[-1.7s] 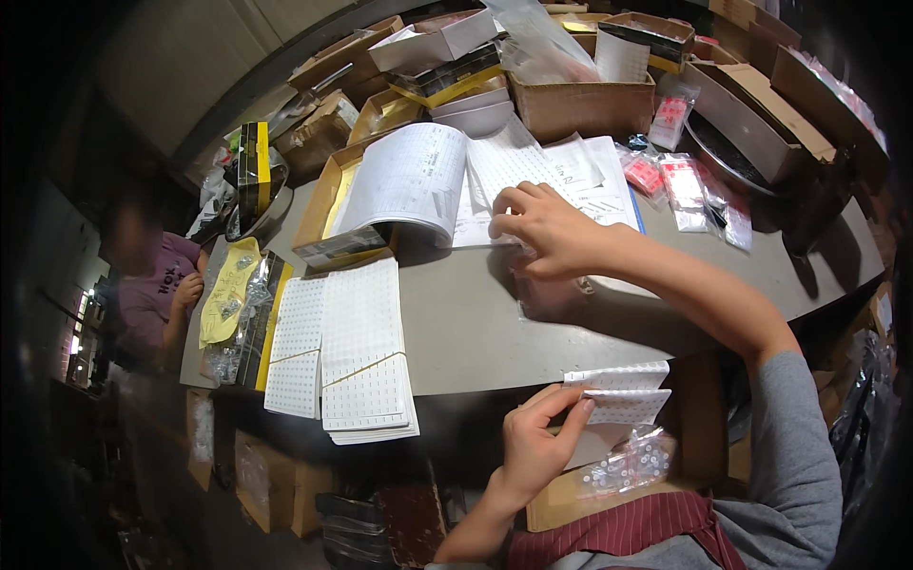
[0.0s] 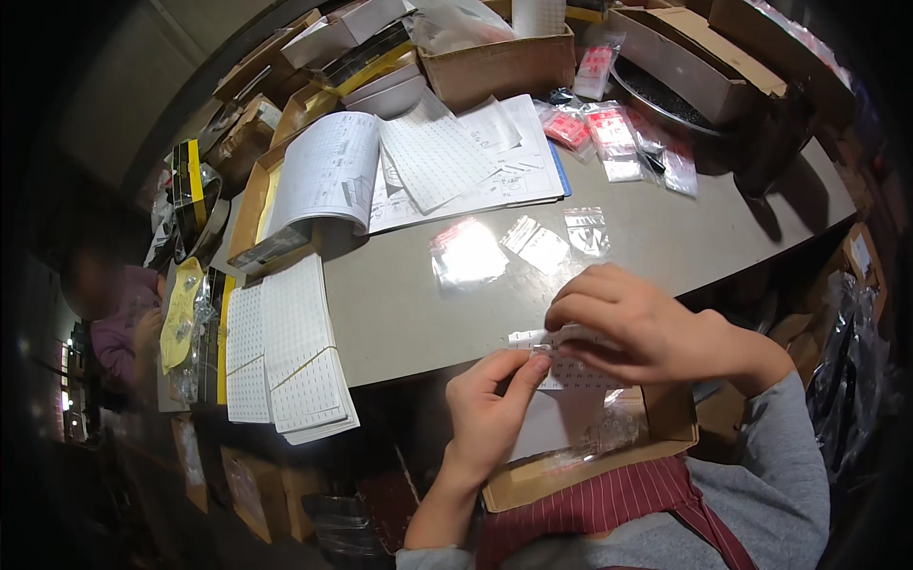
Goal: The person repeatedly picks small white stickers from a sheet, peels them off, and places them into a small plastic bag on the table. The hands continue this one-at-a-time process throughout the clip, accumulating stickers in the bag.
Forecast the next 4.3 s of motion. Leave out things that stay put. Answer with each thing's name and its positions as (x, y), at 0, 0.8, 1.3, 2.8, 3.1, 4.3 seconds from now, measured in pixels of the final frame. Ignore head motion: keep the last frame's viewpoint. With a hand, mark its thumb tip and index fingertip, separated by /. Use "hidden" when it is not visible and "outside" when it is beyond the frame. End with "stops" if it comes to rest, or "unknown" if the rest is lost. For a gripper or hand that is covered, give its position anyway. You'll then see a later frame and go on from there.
folded white sticker sheets: (559, 382) (584, 377) (580, 377) (575, 381) (578, 396) (575, 383)
left hand: (540, 362)/(534, 358) (542, 358)/(543, 354) (538, 361)/(541, 356) (550, 376)/(548, 370) (551, 381)/(551, 370) (544, 376)/(543, 368)
right hand: (585, 354)/(567, 323) (591, 236)/(591, 231) (590, 236)/(592, 227) (567, 353)/(547, 332) (561, 366)/(550, 353) (566, 352)/(547, 330)

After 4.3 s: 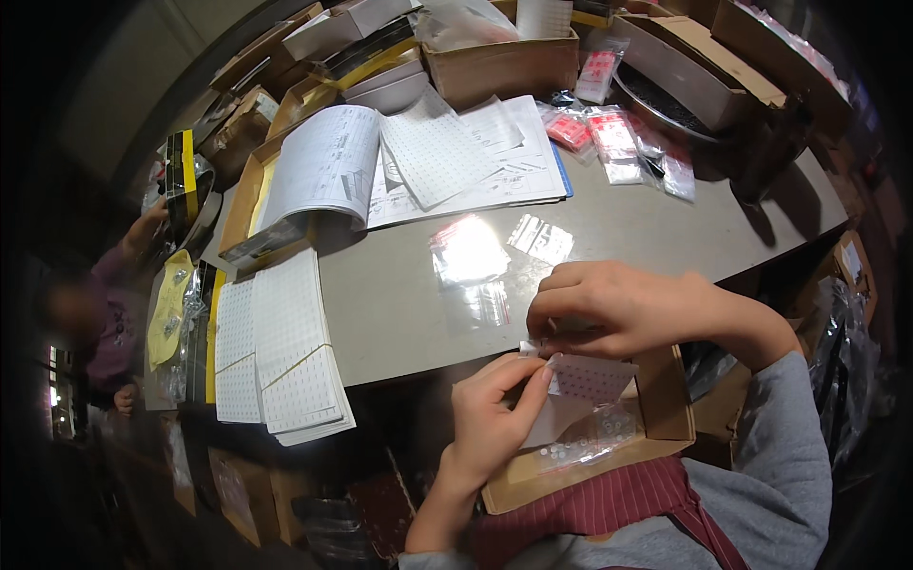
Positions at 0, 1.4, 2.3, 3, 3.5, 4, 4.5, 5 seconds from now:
folded white sticker sheets: (578, 382) (580, 413) (541, 382) (532, 381) (549, 399) (540, 390) (557, 382) (561, 385)
small clear zip bag: (478, 304) (516, 316) hidden hidden hidden hidden hidden hidden
left hand: (546, 375)/(545, 368) (548, 413)/(553, 408) (490, 382)/(495, 370) (511, 370)/(510, 364) (494, 369)/(494, 385) (513, 387)/(504, 368) (528, 402)/(525, 385) (542, 398)/(537, 381)
right hand: (570, 351)/(550, 329) (565, 318)/(547, 301) (552, 322)/(521, 245) (566, 374)/(546, 339) (578, 364)/(570, 343) (595, 337)/(589, 332) (598, 329)/(579, 315) (591, 365)/(567, 309)

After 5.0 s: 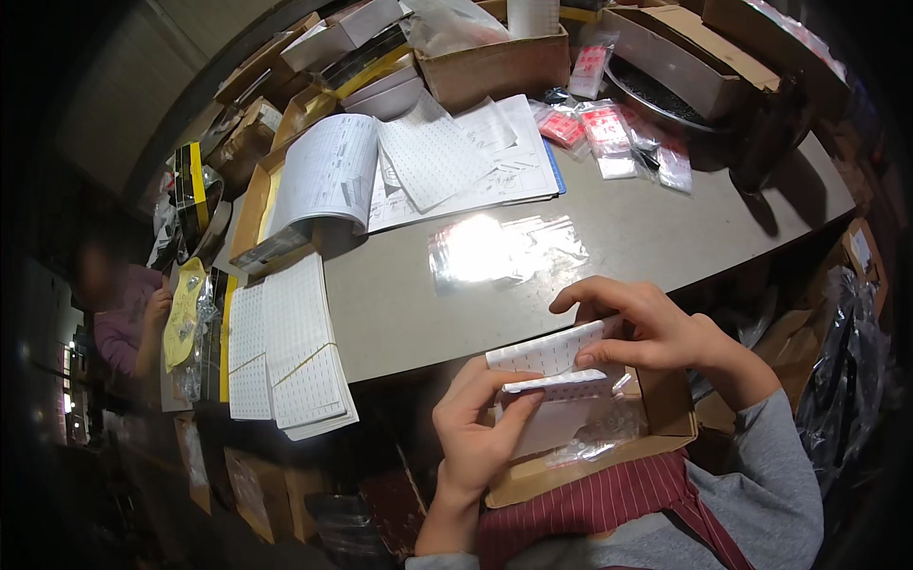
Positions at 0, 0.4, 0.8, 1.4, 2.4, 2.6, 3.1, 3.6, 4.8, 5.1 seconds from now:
folded white sticker sheets: (553, 379) (556, 391) (546, 383) (544, 380) (531, 379) (524, 383) (528, 380) (532, 375) stops
small clear zip bag: hidden hidden hidden (557, 243) (547, 250) (635, 270) (598, 251) (552, 229) (561, 231) (562, 228)
small clear zip bag: hidden hidden hidden hidden hidden hidden (504, 261) (529, 293) stops
left hand: (535, 392)/(530, 376) (527, 401)/(525, 388) (520, 391)/(522, 375) (517, 382)/(518, 364) (507, 375)/(503, 360) (501, 379)/(497, 364) (505, 374)/(502, 358) (506, 370)/(501, 355) (507, 358)/(502, 353) (506, 361)/(502, 353)
right hand: (582, 359)/(558, 304) (585, 367)/(568, 338) (592, 344)/(583, 319) (594, 345)/(581, 329) (548, 242)/(547, 227) (563, 235)/(566, 216) (517, 254)/(501, 241) (562, 297)/(536, 272) (566, 225)/(573, 214) (541, 237)/(539, 222)

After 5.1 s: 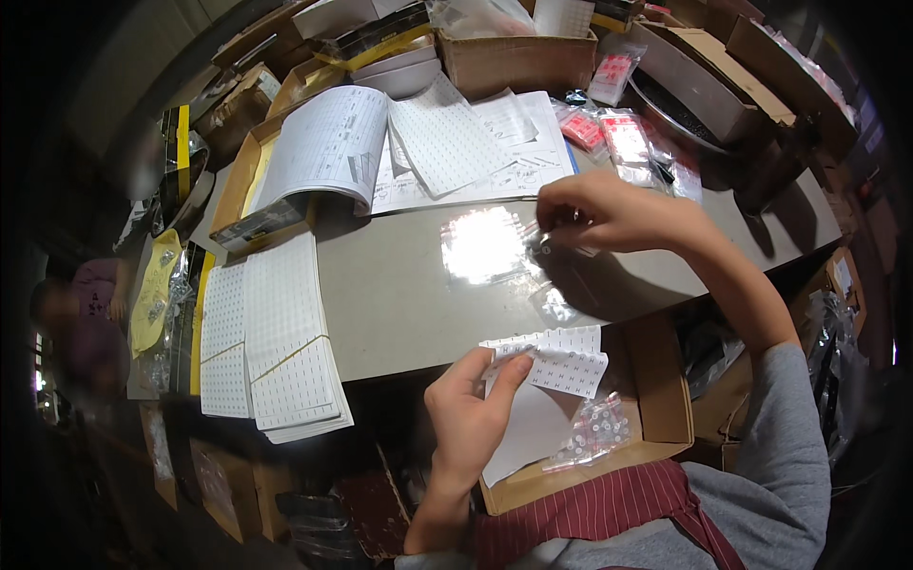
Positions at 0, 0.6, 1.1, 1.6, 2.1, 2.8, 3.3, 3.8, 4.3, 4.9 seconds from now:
folded white sticker sheets: (545, 379) (533, 387) (542, 387) (556, 381) (548, 383) (537, 388) (518, 395) (528, 392) (523, 396) (539, 389)
small clear zip bag: (553, 301) (563, 302) (615, 268) (602, 268) (587, 269) hidden hidden hidden hidden hidden
left hand: (517, 363)/(512, 355) (507, 377)/(501, 365) (514, 376)/(507, 359) (528, 365)/(525, 350) (529, 362)/(522, 350) (507, 376)/(502, 361) (476, 384)/(474, 372) (477, 380)/(481, 367) (461, 397)/(469, 384) (513, 374)/(515, 356)
right hand: (560, 237)/(557, 221) (585, 303)/(563, 271) (632, 260)/(613, 243) (600, 259)/(575, 241) (601, 362)/(593, 342) (588, 260)/(582, 223) (602, 257)/(577, 223) (587, 338)/(560, 245) (641, 365)/(630, 356) (575, 365)/(555, 340)

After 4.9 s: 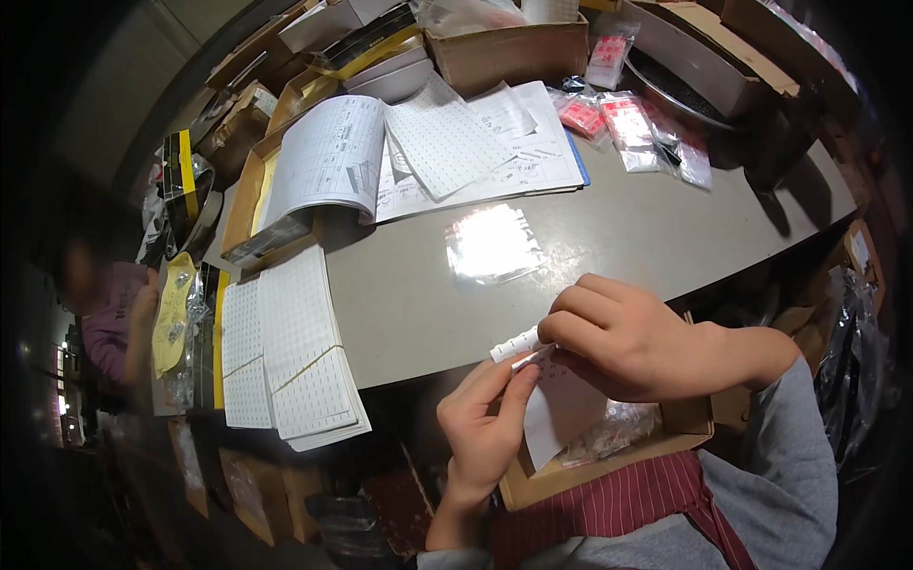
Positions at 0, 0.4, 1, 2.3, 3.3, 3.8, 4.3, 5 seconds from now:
folded white sticker sheets: (551, 388) (542, 381) (555, 368) (571, 389) (583, 374) (585, 373) (580, 371) (570, 378)
small clear zip bag: hidden (493, 245) (506, 242) (540, 248) (540, 248) hidden hidden hidden
left hand: (525, 373)/(526, 355) (512, 354)/(521, 353) (509, 340)/(515, 351) (548, 355)/(546, 347) (545, 354)/(553, 357) (545, 357)/(553, 355) (550, 366)/(552, 359) (530, 359)/(531, 349)
right hand: (586, 362)/(563, 338) (573, 357)/(547, 332) (537, 239)/(531, 225) (585, 352)/(562, 329) (579, 228)/(584, 208) (541, 239)/(530, 225) (595, 328)/(577, 306) (620, 317)/(601, 302)

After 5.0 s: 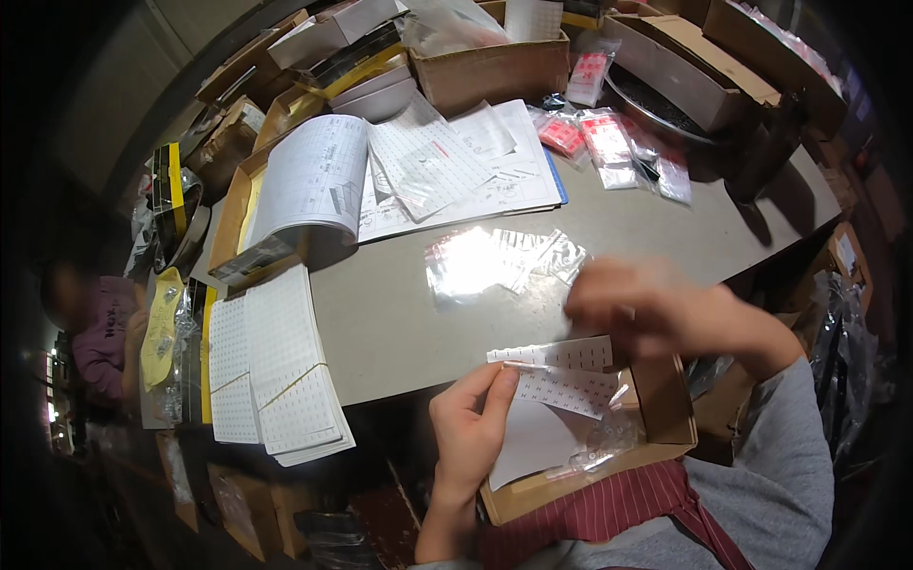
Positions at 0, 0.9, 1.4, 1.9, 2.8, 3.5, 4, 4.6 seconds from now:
folded white sticker sheets: (551, 393) (548, 405) (542, 412) (549, 402) (560, 405) (565, 409) (553, 409) (540, 402)
small clear zip bag: (428, 174) (428, 174) (428, 174) (434, 169) (606, 253) (580, 264) (603, 328) hidden
left hand: (511, 374)/(512, 364) (501, 387)/(513, 380) (491, 394)/(504, 386) (500, 382)/(513, 377) (516, 385)/(528, 384) (517, 390)/(529, 390) (498, 398)/(512, 391) (514, 384)/(512, 385)
right hand: (600, 332)/(580, 318) (535, 243)/(530, 229) (584, 280)/(584, 236) (425, 189)/(447, 172) (612, 241)/(611, 233) (584, 267)/(567, 241) (616, 289)/(584, 236) (577, 385)/(565, 364)

